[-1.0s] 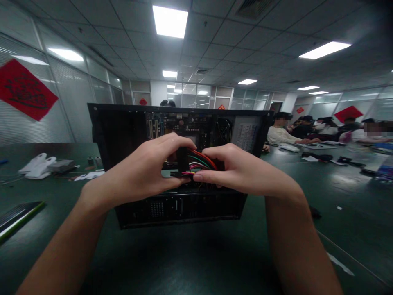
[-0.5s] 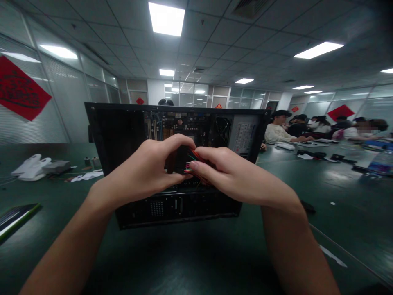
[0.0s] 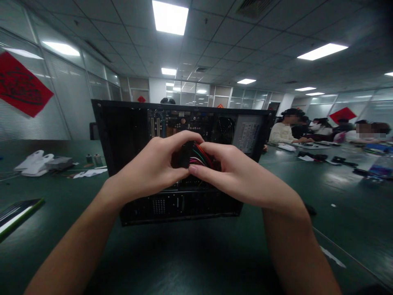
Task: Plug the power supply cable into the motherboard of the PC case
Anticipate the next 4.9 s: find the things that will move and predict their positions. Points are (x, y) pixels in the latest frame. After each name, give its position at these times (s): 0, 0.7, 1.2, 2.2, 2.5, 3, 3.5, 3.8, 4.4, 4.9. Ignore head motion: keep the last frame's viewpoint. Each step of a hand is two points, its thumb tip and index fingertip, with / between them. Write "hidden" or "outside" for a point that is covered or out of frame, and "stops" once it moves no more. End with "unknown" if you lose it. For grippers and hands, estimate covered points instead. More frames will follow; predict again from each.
multicolored power supply cable with connector: (195, 157) (193, 160) (202, 157) (196, 160) (192, 156) (188, 169) (187, 176) stops
left hand: (194, 169)/(204, 145) (188, 170)/(201, 149) (192, 160)/(204, 119) (185, 147)/(188, 142) (180, 146)/(181, 141) (181, 157)/(186, 154) (180, 167)/(185, 167) stops
right hand: (191, 168)/(193, 171) (185, 169)/(187, 172) (190, 162)/(195, 168) (208, 143)/(189, 133) (198, 147)/(186, 130) (196, 158)/(189, 154) (195, 169)/(193, 166) (194, 172)/(194, 171) stops

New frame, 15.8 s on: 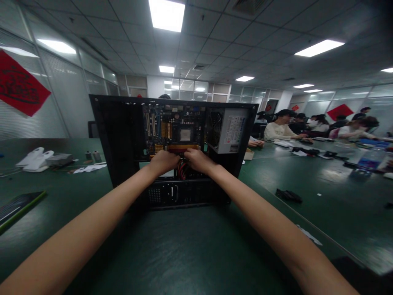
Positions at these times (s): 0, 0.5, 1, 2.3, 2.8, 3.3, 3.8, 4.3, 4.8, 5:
left hand: (178, 162)/(176, 162) (179, 161)/(175, 165) (178, 164)/(176, 166) (177, 162)/(176, 159) (177, 162)/(176, 164) (179, 159)/(182, 156) (179, 155)/(181, 151) (180, 154)/(182, 147) (177, 157)/(179, 155) (178, 161)/(178, 161)
right hand: (188, 160)/(186, 160) (188, 160)/(185, 160) (190, 160)/(187, 161) (189, 159)/(185, 159) (190, 160)/(186, 160) (188, 159)/(185, 159) (193, 155)/(187, 151) (192, 154)/(184, 146) (191, 165)/(192, 162) (192, 165)/(191, 162)

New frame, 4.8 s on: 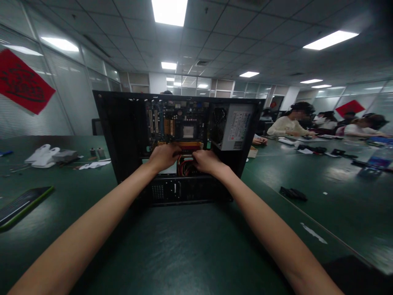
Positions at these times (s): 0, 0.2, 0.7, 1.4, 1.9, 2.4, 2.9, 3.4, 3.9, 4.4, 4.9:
left hand: (180, 154)/(182, 151) (180, 158)/(180, 158) stops

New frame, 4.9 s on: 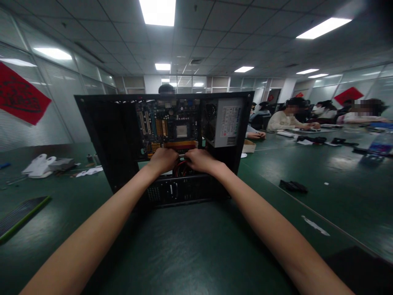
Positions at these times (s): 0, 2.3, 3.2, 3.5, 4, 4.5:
multicolored power supply cable with connector: (181, 166) (181, 167) (180, 167) (180, 165) (179, 158) (180, 163)
right hand: (188, 162)/(187, 161) (187, 162)/(184, 161) (187, 163)/(185, 163) (185, 157)/(183, 156) (187, 152)/(185, 150) (187, 158)/(185, 157)

